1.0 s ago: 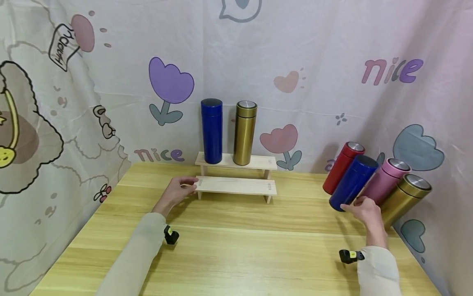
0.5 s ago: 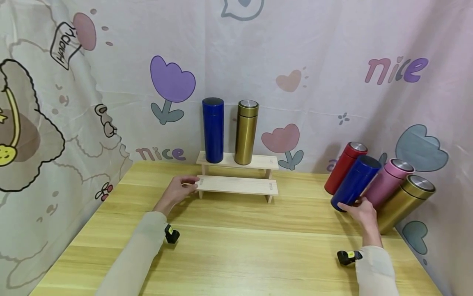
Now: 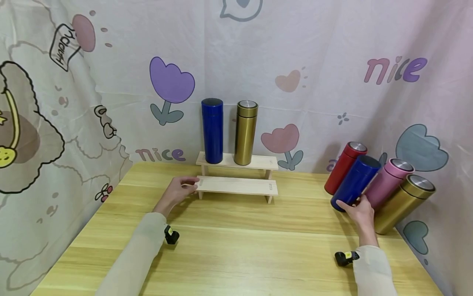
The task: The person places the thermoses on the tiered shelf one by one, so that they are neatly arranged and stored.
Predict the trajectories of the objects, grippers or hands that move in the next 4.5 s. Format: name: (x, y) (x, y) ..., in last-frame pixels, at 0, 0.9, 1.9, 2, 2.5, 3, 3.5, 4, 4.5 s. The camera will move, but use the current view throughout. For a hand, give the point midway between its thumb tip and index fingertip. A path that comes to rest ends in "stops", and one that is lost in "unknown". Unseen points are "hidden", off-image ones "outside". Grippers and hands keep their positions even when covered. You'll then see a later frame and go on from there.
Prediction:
blue thermos: (356, 183) (354, 183) (347, 177) (346, 176) (339, 175) (333, 171) (325, 162) (316, 157) (305, 149)
right hand: (345, 200) (344, 199) (337, 192) (336, 192) (328, 191) (322, 187) (313, 177) (305, 171) (297, 165)

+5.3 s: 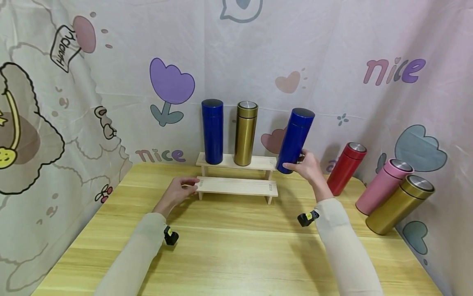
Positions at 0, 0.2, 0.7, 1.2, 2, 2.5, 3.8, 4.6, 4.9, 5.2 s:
blue thermos: (295, 141) (293, 140) (287, 137) (281, 136) (276, 136) stops
right hand: (288, 157) (286, 156) (281, 153) (276, 152) (270, 152) (268, 152) (268, 152) (272, 154) (276, 156) (282, 158)

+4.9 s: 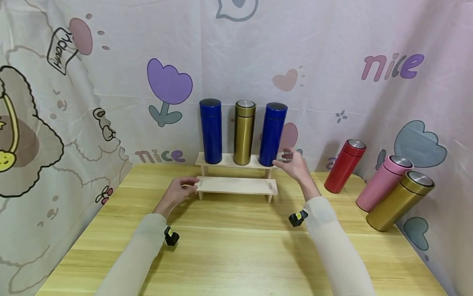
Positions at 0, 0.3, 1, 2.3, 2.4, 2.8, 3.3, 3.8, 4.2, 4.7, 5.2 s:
right hand: (275, 155) (281, 157) (306, 165) (336, 185) (337, 186) (340, 187) (339, 185) (339, 185) (338, 183) stops

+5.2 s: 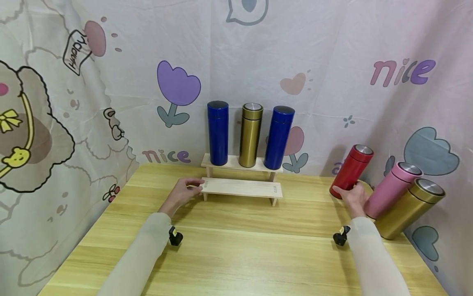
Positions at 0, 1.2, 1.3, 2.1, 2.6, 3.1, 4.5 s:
red thermos: (352, 171) (337, 160) (336, 160) (322, 159) (314, 156) (301, 155) (281, 154)
right hand: (343, 185) (327, 174) (326, 174) (312, 174) (303, 173) (292, 173) (272, 173)

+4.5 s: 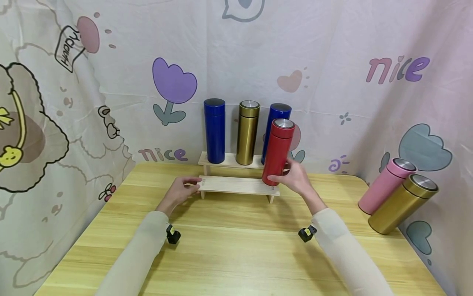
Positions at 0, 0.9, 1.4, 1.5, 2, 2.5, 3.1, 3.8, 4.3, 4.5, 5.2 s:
red thermos: (278, 152) (264, 153) (256, 154) (255, 154) (248, 154) (242, 155) (235, 156) (228, 156) (224, 157) (222, 157) (217, 158)
right hand: (269, 171) (255, 172) (248, 173) (247, 172) (240, 172) (235, 171) (228, 173) (222, 172) (218, 172) (217, 172) (212, 173)

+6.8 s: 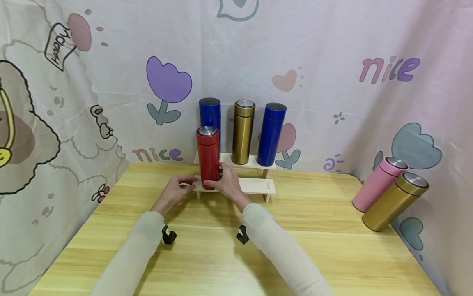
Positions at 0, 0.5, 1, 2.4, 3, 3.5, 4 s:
right hand: (204, 173) (204, 173) (204, 174) (274, 183) (316, 188) (351, 198) (380, 207)

